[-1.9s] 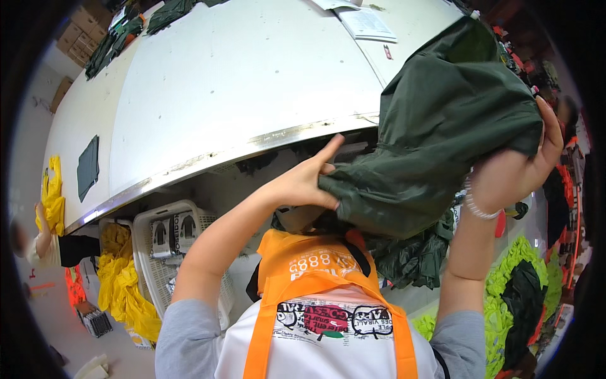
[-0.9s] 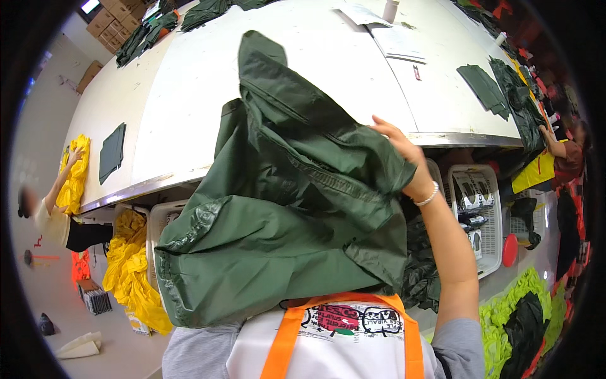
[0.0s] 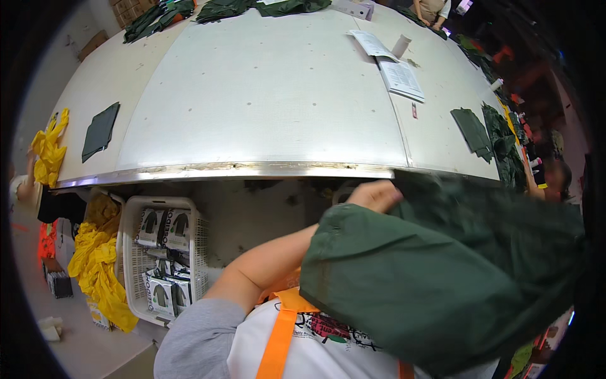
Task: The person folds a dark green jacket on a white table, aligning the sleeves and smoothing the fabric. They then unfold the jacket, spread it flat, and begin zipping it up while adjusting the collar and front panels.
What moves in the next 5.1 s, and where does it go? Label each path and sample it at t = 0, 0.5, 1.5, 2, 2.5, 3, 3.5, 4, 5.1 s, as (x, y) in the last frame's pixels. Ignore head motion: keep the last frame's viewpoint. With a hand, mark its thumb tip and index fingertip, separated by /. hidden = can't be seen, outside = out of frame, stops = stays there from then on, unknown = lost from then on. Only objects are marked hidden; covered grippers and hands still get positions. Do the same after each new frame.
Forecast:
dark green jacket: (440, 265) (242, 277) (278, 125) (274, 96) (275, 136) (271, 127) (285, 105) (292, 81) (281, 96)
pink thread snips: (414, 111) (414, 111) (414, 111) (414, 111) (414, 111) (414, 111) (414, 111) (416, 117) (298, 42)
left hand: (396, 196)/(402, 199) (43, 227)/(51, 224) (226, 78)/(216, 87) (215, 89)/(204, 80) (231, 155)/(226, 135) (235, 102)/(238, 112) (264, 83)/(264, 80) (275, 65)/(267, 62) (286, 62)/(277, 53)
right hand: (541, 270)/(542, 259) (570, 187)/(568, 174) (325, 84)/(338, 78) (312, 107)/(313, 87) (339, 154)/(350, 133) (283, 91)/(278, 100) (316, 83)/(309, 98) (413, 120)/(419, 122) (290, 58)/(289, 63)

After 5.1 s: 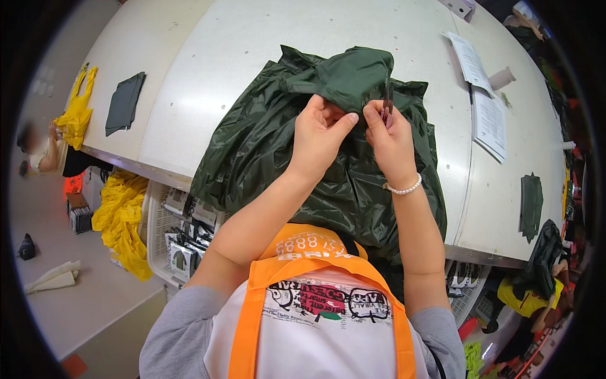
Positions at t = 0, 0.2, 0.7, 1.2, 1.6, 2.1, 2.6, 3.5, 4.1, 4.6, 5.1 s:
dark green jacket: (336, 161) (334, 162) (332, 163) (332, 165) (331, 163) (334, 155) (330, 150) (326, 161) (333, 145) (328, 153) (327, 155)
pink thread snips: (386, 104) (393, 115) (371, 113) (373, 111) (422, 114) (449, 161) (460, 186) stops
left hand: (356, 119)/(346, 93) (348, 111)/(338, 85) (352, 112)/(344, 87) (355, 114)/(346, 87) (343, 117)/(338, 97) (322, 163)/(322, 161) (358, 138)/(354, 133) (257, 155)/(250, 135) (271, 83)/(270, 77) (323, 149)/(327, 140) (323, 144)/(326, 134)
right hand: (365, 110)/(361, 114) (395, 110)/(390, 106) (368, 120)/(376, 110) (371, 118)/(379, 109) (419, 118)/(424, 112) (455, 156)/(462, 150) (316, 142)/(314, 149) (394, 189)/(399, 176) (419, 129)/(417, 125) (409, 120)/(414, 126) (413, 115)/(418, 121)

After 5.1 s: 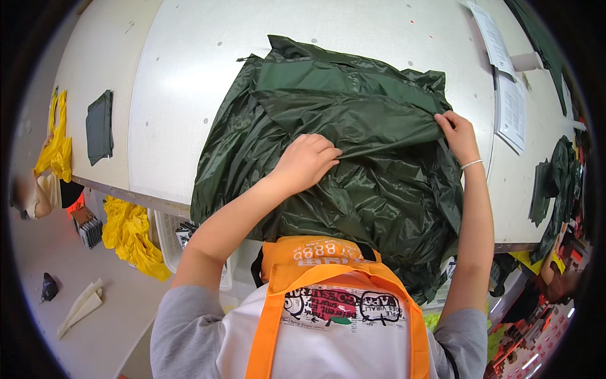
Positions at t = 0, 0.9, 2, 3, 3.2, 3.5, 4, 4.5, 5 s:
pink thread snips: (478, 187) (478, 187) (345, 61) (482, 167) stops
left hand: (334, 165)/(336, 153) (291, 95)/(288, 84) (304, 46)/(302, 46) (183, 145)/(186, 148) (241, 111)/(237, 112) (261, 89)/(261, 93) (359, 130)/(365, 114) (361, 129)/(365, 114) (354, 152)/(366, 133)
right hand: (437, 116)/(442, 122) (330, 206)/(332, 175) (342, 65)/(349, 59) (481, 165)/(488, 168) (452, 140)/(441, 158) (426, 128)/(431, 124) (376, 150)/(363, 140) (357, 196)/(358, 162) (367, 133)/(371, 135)

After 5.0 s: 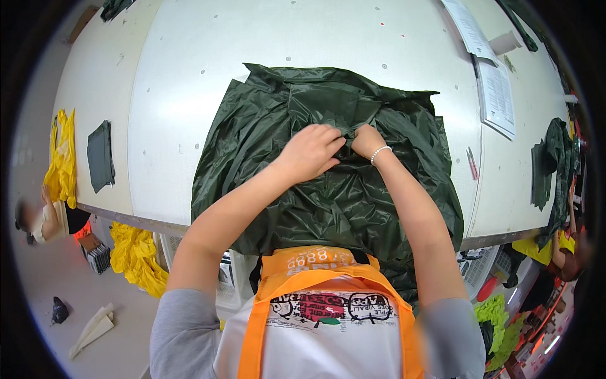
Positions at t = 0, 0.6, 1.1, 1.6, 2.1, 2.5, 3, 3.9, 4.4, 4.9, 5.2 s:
left hand: (334, 162)/(343, 142) (317, 135)/(309, 131) (319, 140)/(321, 131) (321, 132)/(325, 120) (324, 119)/(324, 108) (312, 84)/(307, 77) (312, 86)/(303, 79) (303, 76)/(301, 71) (281, 79)/(284, 70) (283, 93)/(289, 88) (345, 112)/(352, 82)
right hand: (350, 141)/(354, 143) (334, 142)/(336, 138) (331, 133)/(336, 128) (334, 122)/(338, 116) (336, 111)/(341, 108) (338, 111)/(336, 103) (337, 107)/(335, 102) (336, 107)/(333, 102) (338, 96)/(338, 94) (344, 83)/(353, 78) (355, 78)/(363, 78)

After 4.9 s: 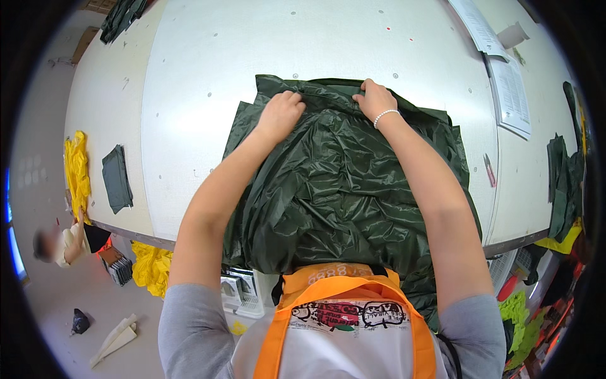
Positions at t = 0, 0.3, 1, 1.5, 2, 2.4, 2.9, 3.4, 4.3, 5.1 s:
dark green jacket: (346, 178) (344, 178) (351, 179) (355, 178) (353, 176) (351, 177) (367, 177) (382, 183) (383, 193) (383, 192)
pink thread snips: (490, 171) (490, 171) (490, 171) (490, 171) (490, 171) (490, 171) (490, 171) (493, 166) (492, 135) (493, 152)
left hand: (295, 112)/(301, 106) (360, 128)/(364, 97) (399, 121)/(395, 100) (412, 102)/(400, 103) (393, 95)/(387, 98) (307, 91)/(304, 96) (303, 87)/(296, 79) (444, 110)/(435, 91) (441, 142)/(458, 138) (444, 142)/(460, 141)
right hand: (356, 96)/(366, 90) (368, 91)/(375, 90) (417, 109)/(418, 95) (414, 100)/(415, 98) (415, 102)/(417, 100) (418, 101)/(420, 101) (434, 111)/(438, 103) (487, 169)/(493, 163) (486, 135)/(483, 138) (481, 150)/(487, 154)

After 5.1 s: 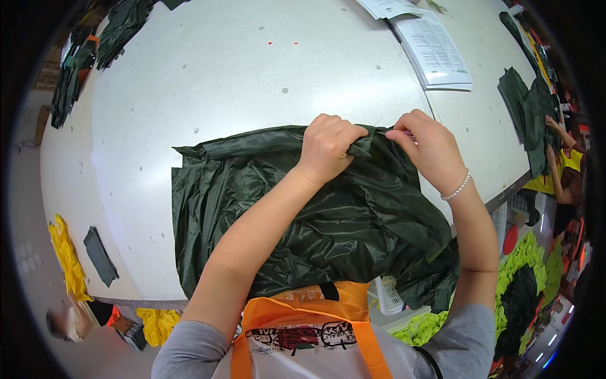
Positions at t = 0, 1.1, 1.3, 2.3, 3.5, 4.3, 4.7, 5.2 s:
dark green jacket: (312, 210) (275, 210) (274, 206) (260, 233) (262, 243) (251, 234) stops
pink thread snips: (398, 134) (356, 91) (292, 96) (138, 204) (140, 210) (165, 210) (157, 221) (154, 221)
left hand: (349, 142)/(363, 135) (195, 155)/(168, 156) (194, 175)/(184, 176) (182, 192)/(178, 189) (182, 201)/(181, 198) (173, 204)/(175, 197) stops
right hand: (391, 134)/(404, 135) (355, 92)/(357, 85) (302, 94)/(309, 78) (167, 178)/(167, 174) (184, 195)/(181, 183) (189, 189)/(196, 178) (182, 203)/(182, 191) (180, 201)/(180, 192)

